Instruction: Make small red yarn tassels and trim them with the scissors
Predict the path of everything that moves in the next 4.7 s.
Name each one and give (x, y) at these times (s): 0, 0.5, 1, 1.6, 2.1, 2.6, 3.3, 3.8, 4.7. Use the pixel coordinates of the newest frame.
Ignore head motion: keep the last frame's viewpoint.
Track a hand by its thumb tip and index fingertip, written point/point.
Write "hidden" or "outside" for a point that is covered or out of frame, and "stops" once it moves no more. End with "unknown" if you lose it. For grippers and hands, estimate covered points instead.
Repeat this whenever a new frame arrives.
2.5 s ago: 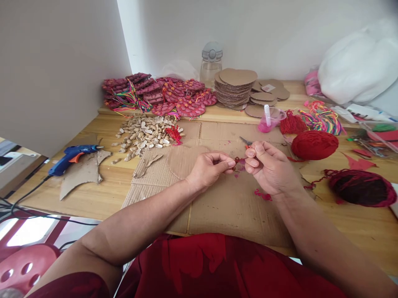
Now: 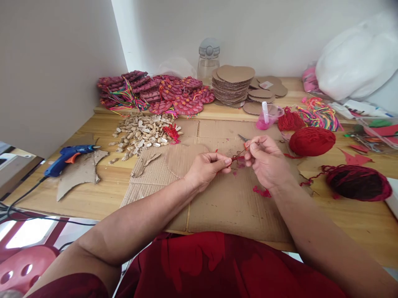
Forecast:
red yarn tassel with dark tie string: (230, 162) (229, 169) (230, 167) (232, 169) (233, 167) (226, 162) (227, 178) (228, 177) (230, 164)
left hand: (236, 159)/(230, 163) (240, 165)/(235, 165) (242, 172)/(238, 166) (243, 174)/(241, 169) (243, 170)/(240, 162) (240, 167)/(237, 159) (238, 160)/(232, 163) (237, 161)/(231, 166) (235, 164)/(232, 154)
right hand: (248, 143)/(255, 145) (250, 141)/(256, 144) (250, 141)/(258, 144) (251, 140)/(256, 145) (254, 139)/(258, 145) (248, 142)/(254, 147) (239, 149)/(247, 152) (246, 145)/(254, 148) (250, 145)/(254, 144)

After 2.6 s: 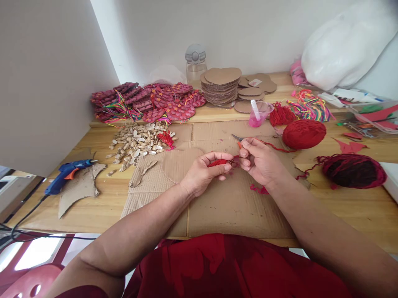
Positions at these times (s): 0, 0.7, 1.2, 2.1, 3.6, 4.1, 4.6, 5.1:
red yarn tassel with dark tie string: (220, 163) (222, 178) (223, 177) (225, 165) (225, 168) (224, 170) (223, 168) (219, 172)
left hand: (233, 167)/(231, 158) (230, 160)/(225, 164) (230, 161)/(224, 167) (229, 164)/(225, 154) (229, 161)/(226, 160) (229, 162)/(227, 159) (230, 167)/(228, 162) (231, 161)/(225, 166)
right hand: (239, 141)/(246, 145) (232, 149)/(240, 151) (238, 145)/(246, 146) (242, 143)/(245, 143) (225, 154)/(228, 159) (231, 149)/(235, 150) (236, 145)/(242, 145) (243, 140)/(247, 141)

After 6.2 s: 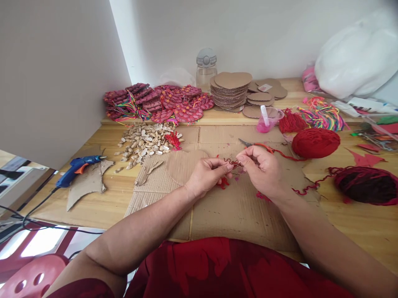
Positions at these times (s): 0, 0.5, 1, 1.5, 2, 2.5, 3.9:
red yarn tassel with dark tie string: (223, 180) (230, 180) (227, 187) (226, 187) (224, 178) (226, 174) (222, 174)
left hand: (236, 165)/(233, 171) (236, 166)/(234, 169) (240, 178)/(235, 186) (240, 177)/(235, 185) (233, 161)/(232, 167) (229, 159)/(232, 161) (231, 154)/(230, 160)
right hand: (239, 155)/(239, 160) (243, 151)/(245, 159) (233, 163)/(242, 168) (238, 156)/(243, 164) (234, 161)/(237, 168) (240, 155)/(239, 160) (227, 167)/(229, 172)

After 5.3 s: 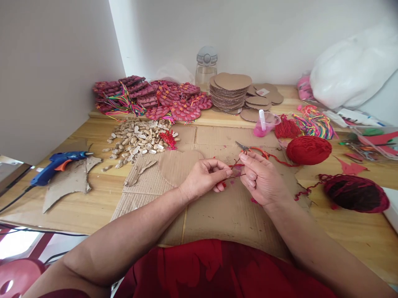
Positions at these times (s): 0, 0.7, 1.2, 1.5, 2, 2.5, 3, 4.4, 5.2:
red yarn tassel with dark tie string: (223, 181) (217, 181) (216, 173) (216, 176) (214, 173) (215, 171) (227, 169) (215, 165) (213, 167)
orange-handled scissors: (251, 151) (251, 151) (251, 151) (251, 151) (251, 151) (251, 151) (250, 154) (234, 179) (237, 176)
left hand: (234, 171)/(230, 174) (228, 159)/(223, 163) (219, 151)/(215, 155) (219, 150)/(216, 155) (215, 146)/(212, 151) (216, 147)/(213, 154) (214, 146)/(210, 154) stops
right hand: (240, 156)/(244, 158) (235, 158)/(233, 162) (226, 173)/(224, 175) (230, 167)/(231, 172) (229, 168)/(231, 173) (226, 169)/(228, 171) (258, 156)/(257, 153) (226, 175)/(229, 189) (232, 172)/(237, 187)

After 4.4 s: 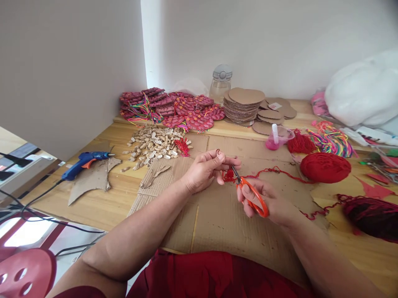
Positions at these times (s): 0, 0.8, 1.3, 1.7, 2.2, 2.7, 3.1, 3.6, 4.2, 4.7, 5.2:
red yarn tassel with dark tie string: (229, 175) (227, 177) (234, 183) (242, 184) (236, 178) (230, 172) (224, 166) (226, 168) (228, 166) (229, 166) (233, 172)
orange-handled scissors: (248, 190) (251, 188) (251, 180) (267, 172) (263, 175) (259, 174) (242, 200) (245, 192) (248, 188) (250, 187) (257, 175)
left hand: (228, 156)/(224, 163) (228, 155)/(226, 163) (243, 171)/(237, 176) (244, 183)/(247, 175) (241, 172)/(235, 172) (236, 164)/(230, 165) (230, 158)/(226, 160) (232, 161)/(229, 161) (234, 162)/(230, 163) (231, 161)/(227, 163) (237, 165)/(231, 168)
right hand: (240, 186)/(241, 201) (246, 183)/(250, 198) (235, 181)/(239, 182) (248, 171)/(251, 174) (243, 174)/(246, 176) (247, 171)/(243, 180) (236, 187)/(235, 217) (243, 177)/(240, 206) (248, 174)/(240, 202) (248, 174)/(247, 199) (241, 175)/(242, 176)

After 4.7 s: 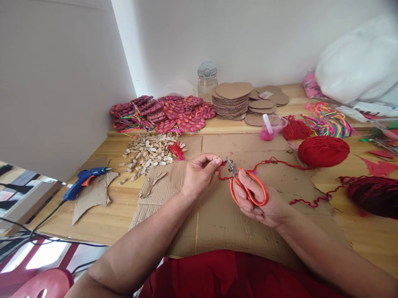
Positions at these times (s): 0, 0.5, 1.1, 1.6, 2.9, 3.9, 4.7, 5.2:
red yarn tassel with dark tie string: (222, 165) (227, 171) (240, 173) (246, 274) (227, 202) (225, 214) (226, 210) (227, 209)
orange-handled scissors: (244, 184) (252, 170) (264, 162) (250, 219) (250, 176) (214, 145) stops
left hand: (223, 159)/(221, 162) (229, 163)/(225, 166) (213, 152)/(208, 153) (221, 160)/(215, 156) (245, 192)/(242, 186) (242, 203)/(253, 202) (242, 197)/(250, 197) (242, 196)/(248, 195)
right hand: (241, 171)/(243, 196) (235, 172)/(237, 172) (246, 162)/(249, 165) (247, 250)/(239, 238) (234, 184)/(237, 182) (244, 143)/(242, 138) (294, 140)/(290, 144) (295, 150)/(291, 152)

